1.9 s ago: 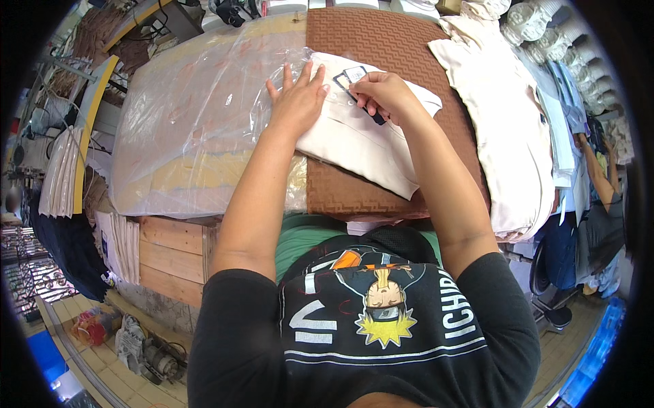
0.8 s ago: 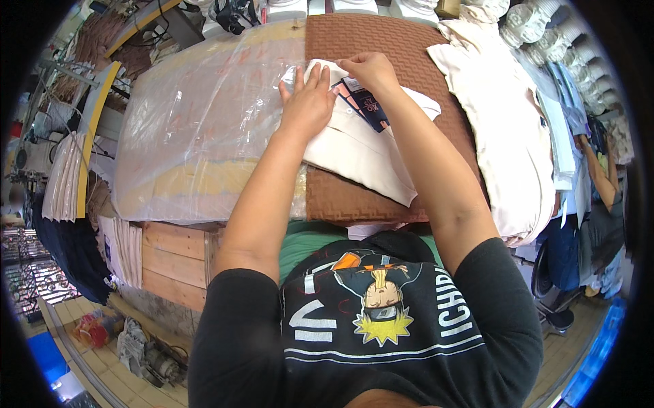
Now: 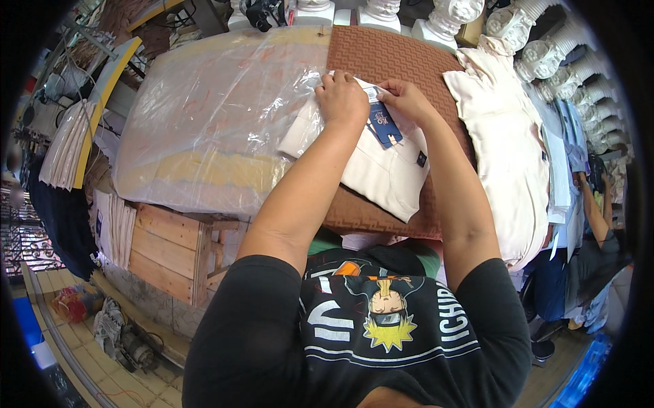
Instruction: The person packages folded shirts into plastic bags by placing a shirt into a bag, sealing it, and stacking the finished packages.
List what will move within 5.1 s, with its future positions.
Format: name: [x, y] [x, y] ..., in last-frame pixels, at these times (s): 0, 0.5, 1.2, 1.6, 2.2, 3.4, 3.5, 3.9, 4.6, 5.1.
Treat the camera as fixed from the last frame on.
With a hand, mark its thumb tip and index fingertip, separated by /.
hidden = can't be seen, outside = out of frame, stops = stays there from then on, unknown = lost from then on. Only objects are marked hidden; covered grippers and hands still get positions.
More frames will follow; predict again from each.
folded cream shirt with navy tags: [361, 143] [358, 141] [355, 143] [353, 141] [358, 141] [356, 148] [355, 149] [353, 144] [330, 132] [310, 126]
clear plastic bag: [255, 120] [256, 118] [239, 132] [239, 131] [249, 126] [253, 116] [252, 116] [263, 119] [251, 121] [243, 124]
left hand: [356, 87]/[345, 78] [367, 82]/[362, 69] [300, 176]/[292, 167] [300, 160]/[300, 152] [311, 158]/[307, 151] [328, 71]/[328, 64] [340, 76]/[339, 65] [349, 107]/[350, 89] [329, 114]/[331, 108] [324, 119]/[328, 110]
right hand: [378, 97]/[376, 91] [372, 95]/[368, 88] [333, 179]/[335, 167] [327, 168]/[333, 166] [360, 154]/[368, 144] [337, 84]/[339, 78] [338, 83]/[340, 77] [387, 88]/[391, 82] [379, 158]/[381, 152] [357, 155]/[355, 156]

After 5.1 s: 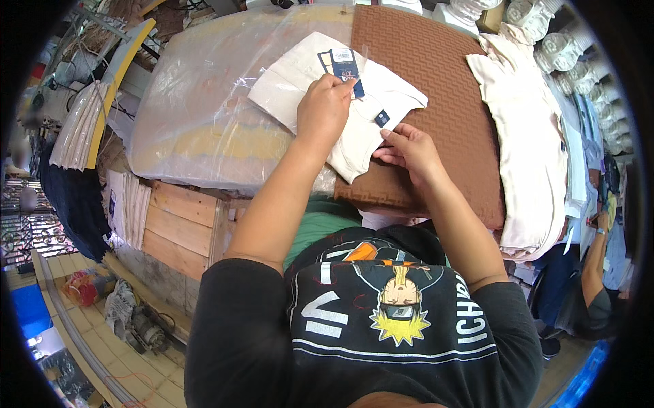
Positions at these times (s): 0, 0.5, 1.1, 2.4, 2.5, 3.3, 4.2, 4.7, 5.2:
folded cream shirt with navy tags: [335, 100] [296, 76] [265, 61] [395, 143] [396, 144] [397, 143] [390, 143] [394, 145] [396, 145]
clear plastic bag: [266, 97] [257, 90] [266, 65] [414, 160] [414, 161] [409, 159] [399, 152] stops
left hand: [350, 92]/[353, 85] [345, 95]/[352, 83] [337, 85]/[345, 73] [417, 159]/[423, 127] [417, 160]/[423, 128] [438, 205]/[448, 171] [354, 103]/[348, 80] [354, 117]/[341, 92] [354, 114]/[339, 87]
right hand: [382, 130]/[380, 131] [342, 99]/[338, 101] [306, 71]/[295, 75] [453, 191]/[447, 199] [456, 200]/[451, 208] [464, 171]/[480, 150] [454, 126]/[452, 122] [428, 102]/[422, 104] [428, 104]/[418, 102]

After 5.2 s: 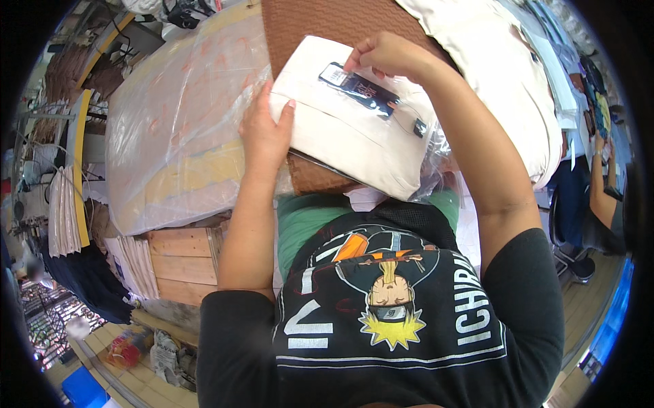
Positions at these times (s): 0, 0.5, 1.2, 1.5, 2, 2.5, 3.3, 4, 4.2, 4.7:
folded cream shirt with navy tags: [349, 114] [364, 118] [487, 36] [406, 53] [366, 66] stops
clear plastic bag: [358, 119] [374, 127] [445, 9] [384, 26] [368, 88] [370, 86] [367, 92] [359, 87] [359, 90] [359, 84]
left hand: [290, 101]/[265, 81] [396, 92]/[408, 64] outside outside [269, 118]/[263, 103] [359, 133]/[365, 113] [310, 129]/[297, 118] [304, 129]/[296, 122] [333, 135]/[335, 117] [360, 138]/[344, 100]
right hand: [363, 60]/[352, 62] [474, 218]/[469, 215] [496, 154]/[510, 90] [473, 6]/outside [458, 116]/[454, 97] [450, 140]/[450, 130] [345, 145]/[347, 110] [336, 151]/[337, 115] [358, 153]/[367, 113] [370, 134]/[380, 100]

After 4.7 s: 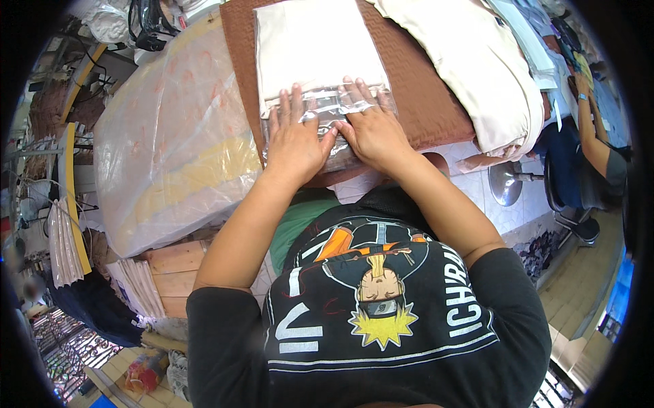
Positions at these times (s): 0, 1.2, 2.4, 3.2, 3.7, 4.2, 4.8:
clear plastic bag: [324, 78] [321, 89] [323, 91] [323, 83] [318, 82] [319, 82] [328, 115]
left hand: [330, 129]/[309, 95] [337, 169]/[307, 127] [251, 146]/[260, 119] [263, 123]/[269, 118] [258, 106]/[265, 112] [255, 110]/[264, 113] [281, 190]/[280, 181]
right hand: [339, 124]/[344, 89] [350, 162]/[359, 124] [403, 122]/[389, 96] [392, 103]/[387, 96] [387, 90]/[384, 87] [393, 90]/[386, 90] [405, 160]/[400, 146]

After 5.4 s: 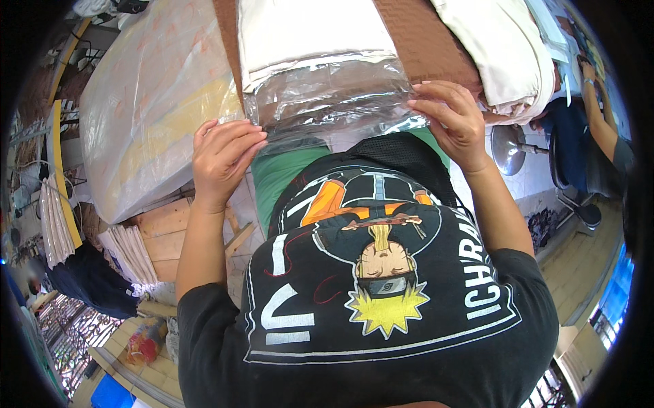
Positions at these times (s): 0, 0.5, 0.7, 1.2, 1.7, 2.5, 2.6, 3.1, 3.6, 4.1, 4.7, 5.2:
folded cream shirt with navy tags: [312, 24] [312, 24] [312, 24] [312, 24] [309, 23] [310, 18] [302, 13] stops
clear plastic bag: [321, 56] [320, 49] [318, 46] [313, 41] [308, 25] [309, 18] [309, 17] [306, 16] [305, 18] [302, 18] [302, 17] [300, 9]
left hand: [261, 142]/[261, 136] [258, 126]/[258, 97] [248, 112]/[252, 84] [247, 90]/[256, 78] [246, 59]/[250, 63] [242, 31]/[248, 36] [241, 31]/[247, 35] [240, 29]/[244, 34] [240, 39]/[237, 38] [351, 34]/outside [355, 51]/[328, 10] [316, 44]/[272, 18]
right hand: [425, 114]/[416, 103] [414, 94]/[414, 68] [408, 78]/[407, 51] [398, 64]/[391, 55] [389, 27]/[390, 33] [383, 13]/[386, 25] [382, 4]/[385, 13] outside/[379, 6] [373, 4]/[374, 15] [373, 5]/[378, 11] [376, 1]/[384, 2] [336, 36]/[340, 1]

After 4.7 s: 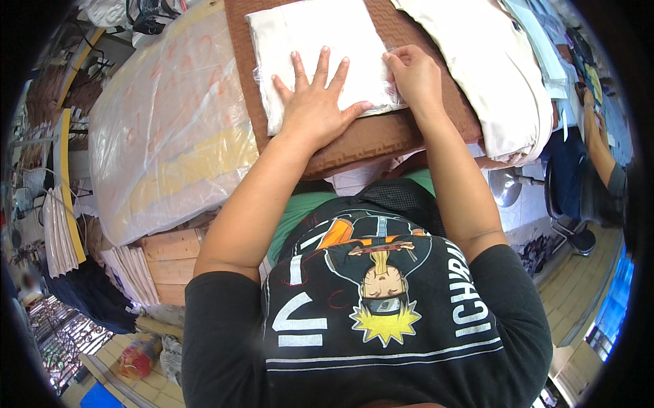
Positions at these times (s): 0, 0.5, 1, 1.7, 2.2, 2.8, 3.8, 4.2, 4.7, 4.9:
left hand: [369, 107]/[345, 61] [332, 97]/[290, 63] [320, 44]/[302, 20] [321, 50]/[304, 26] [309, 28]/[284, 11] [307, 34]/[287, 17] [344, 133]/[398, 62] [310, 111]/[423, 89] [333, 127]/[425, 101] [331, 135]/[422, 101]
right hand: [392, 54]/[398, 54] [352, 89]/[357, 51] [319, 39]/[319, 10] [319, 45]/[322, 18] [312, 31]/[314, 4] unknown

